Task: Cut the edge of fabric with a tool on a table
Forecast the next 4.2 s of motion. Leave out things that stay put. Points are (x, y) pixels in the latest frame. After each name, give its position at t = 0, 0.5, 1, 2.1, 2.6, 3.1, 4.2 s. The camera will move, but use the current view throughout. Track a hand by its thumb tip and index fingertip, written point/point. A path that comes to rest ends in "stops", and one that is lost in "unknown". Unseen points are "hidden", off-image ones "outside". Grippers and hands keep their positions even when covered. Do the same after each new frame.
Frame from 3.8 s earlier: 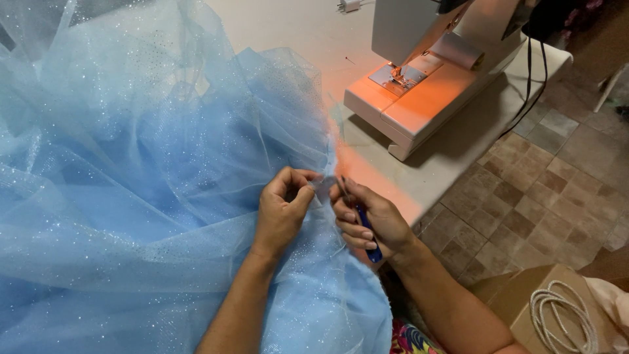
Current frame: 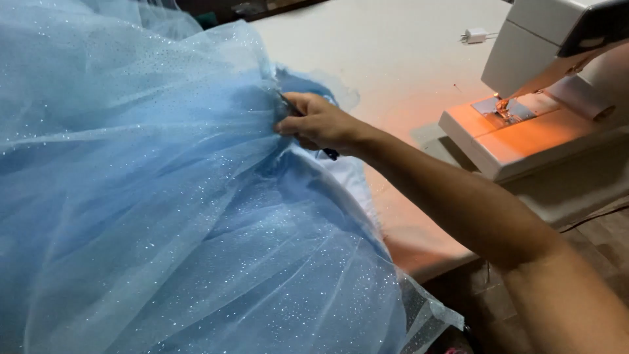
light blue glittery tulle skirt: (177, 192) (137, 222) (172, 262) (183, 251) (203, 239) (200, 245) (179, 252)
blue-handled thread snips: (309, 128) (306, 162) (287, 152) (409, 304) (446, 322) (403, 315) (366, 343)
right hand: (278, 130)/(274, 120) (273, 204)/(263, 151) (236, 180)/(237, 112) (377, 325)/(364, 291) (444, 299)/(417, 294) (394, 315)/(368, 295) (351, 306)/(338, 340)

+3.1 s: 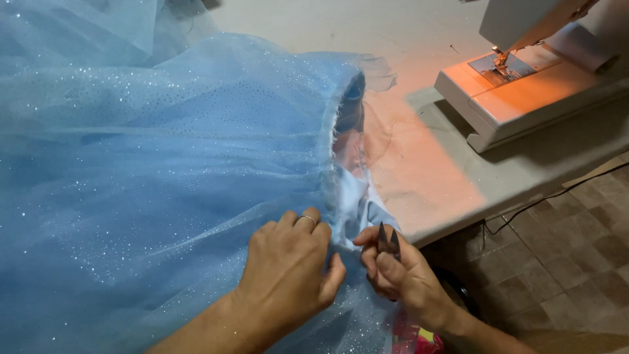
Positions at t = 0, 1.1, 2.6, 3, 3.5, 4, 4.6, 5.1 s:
light blue glittery tulle skirt: (182, 182) (159, 186) (157, 192) stops
blue-handled thread snips: (389, 258) (351, 283) (351, 278) (351, 278) (348, 277) (347, 278) (347, 280) (351, 273)
left hand: (338, 257)/(319, 252) (305, 229)/(306, 233) (306, 235)/(308, 240) (304, 235)/(307, 240) (305, 235)/(308, 241) (304, 237)/(307, 242) (303, 239)/(306, 245) (296, 237)/(300, 243)
right hand: (379, 257)/(356, 240) (338, 250)/(323, 280) (338, 244)/(332, 268) (336, 244)/(330, 269) (333, 243)/(328, 269) (334, 243)/(327, 269) (334, 246)/(327, 271) (339, 239)/(332, 263)

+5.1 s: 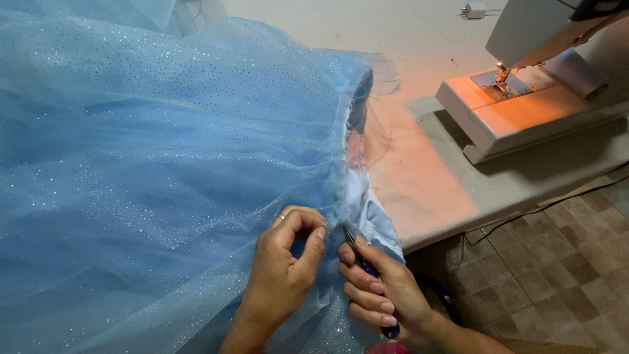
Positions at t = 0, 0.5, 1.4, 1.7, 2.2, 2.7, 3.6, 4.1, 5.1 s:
blue-handled thread snips: (368, 269) (359, 280) (360, 274) (361, 274) (363, 272) (379, 240) (392, 278) (367, 274) (367, 272)
left hand: (319, 229)/(322, 235) (316, 225)/(323, 230) (319, 230)/(327, 232) (321, 230)/(327, 233) (320, 228)/(328, 232) (321, 230)/(326, 235) (336, 236)/(332, 223) (324, 233)/(332, 226) (327, 232)/(336, 228)
right hand: (356, 235)/(349, 259) (346, 242)/(339, 270) (349, 236)/(342, 262) (350, 235)/(341, 261) (350, 235)/(345, 260) (354, 233)/(355, 230) (389, 238)/(353, 264) (355, 240)/(337, 265) (356, 237)/(343, 261)

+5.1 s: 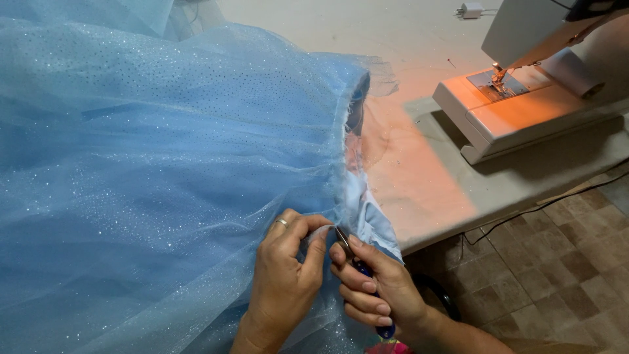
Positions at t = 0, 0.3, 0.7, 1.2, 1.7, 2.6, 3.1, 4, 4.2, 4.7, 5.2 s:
light blue glittery tulle skirt: (180, 177) (179, 178) (178, 177) (177, 178) (175, 181) (175, 180) (177, 176) (171, 182) stops
blue-handled thread snips: (363, 269) (361, 271) (363, 268) (357, 271) (356, 271) (357, 269) (362, 271) (360, 260) (357, 255) (352, 263) (352, 261)
left hand: (322, 231)/(331, 227) (322, 231)/(330, 229) (321, 229)/(329, 229) (316, 226)/(328, 222) (314, 228)/(327, 223) (315, 228)/(327, 225) (308, 219)/(317, 217) (322, 213)/(323, 208) (318, 215)/(323, 213) stops
right hand: (351, 235)/(339, 259) (350, 236)/(339, 260) (351, 233)/(341, 255) (347, 236)/(332, 261) (346, 236)/(333, 260) (344, 234)/(335, 257) (353, 233)/(339, 258) (353, 224)/(339, 247) (349, 222)/(337, 242) (345, 226)/(330, 249) (344, 224)/(331, 245)

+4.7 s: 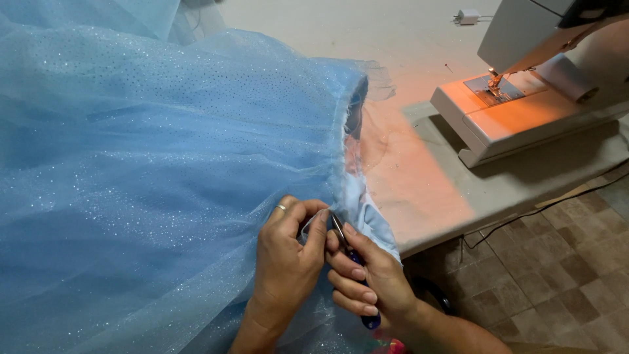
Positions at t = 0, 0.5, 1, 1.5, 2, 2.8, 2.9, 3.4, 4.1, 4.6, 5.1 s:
blue-handled thread snips: (354, 259) (354, 257) (358, 253) (351, 255) (351, 250) (349, 253) (349, 251) (347, 250) (349, 248) (351, 245) (347, 249)
left hand: (323, 213)/(328, 212) (322, 213)/(327, 212) (318, 210)/(322, 212) (316, 209)/(321, 210) (316, 212)/(320, 213) (309, 210)/(317, 204) (308, 210)/(316, 205) (308, 210)/(316, 205) (308, 210)/(316, 205) (307, 208)/(314, 206) (302, 208)/(308, 211)
right hand: (347, 223)/(333, 245) (346, 221)/(333, 241) (348, 217)/(339, 239) (341, 220)/(330, 241) (343, 214)/(331, 236) (340, 218)/(328, 239) (340, 216)/(328, 236) (338, 214)/(326, 236) (340, 213)/(330, 235) (342, 210)/(330, 231) (338, 214)/(324, 235)

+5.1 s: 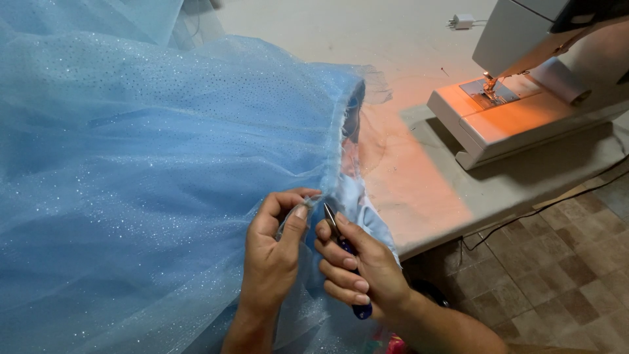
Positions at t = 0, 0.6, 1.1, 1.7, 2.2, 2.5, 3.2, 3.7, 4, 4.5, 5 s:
blue-handled thread snips: (346, 248) (344, 240) (345, 239) (387, 188) (384, 191) (383, 198) (405, 227) (356, 243) stops
left hand: (301, 207)/(308, 210) (302, 206)/(308, 208) (302, 205)/(309, 207) (334, 203)/(321, 175) (333, 187)/(331, 187) (341, 199)/(338, 190) (322, 201)/(328, 203) stops
right hand: (336, 214)/(323, 234) (336, 206)/(324, 227) (335, 204)/(325, 226) (355, 188)/(361, 171) (352, 189)/(359, 171) (351, 197)/(359, 182) (414, 200)/(375, 202) (343, 210)/(334, 226) (343, 207)/(334, 225) stops

